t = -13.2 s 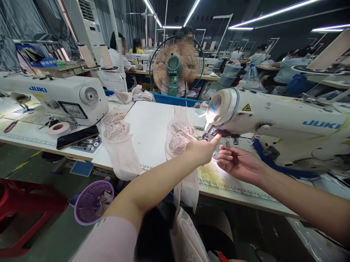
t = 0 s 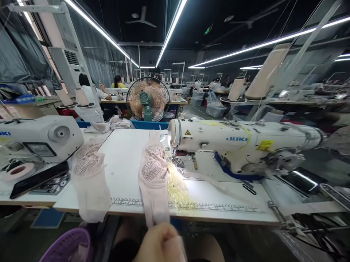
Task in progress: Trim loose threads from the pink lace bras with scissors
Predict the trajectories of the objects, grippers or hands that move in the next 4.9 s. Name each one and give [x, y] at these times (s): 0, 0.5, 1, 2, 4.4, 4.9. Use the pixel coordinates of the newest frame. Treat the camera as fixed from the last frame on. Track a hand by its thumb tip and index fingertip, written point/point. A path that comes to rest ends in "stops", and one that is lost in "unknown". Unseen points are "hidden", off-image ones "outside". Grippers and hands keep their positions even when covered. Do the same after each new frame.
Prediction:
pale pink lace bra: [180, 251] outside outside outside outside outside
left hand: [181, 253]/[171, 253] [187, 252]/[182, 249] outside/[194, 254] outside outside outside

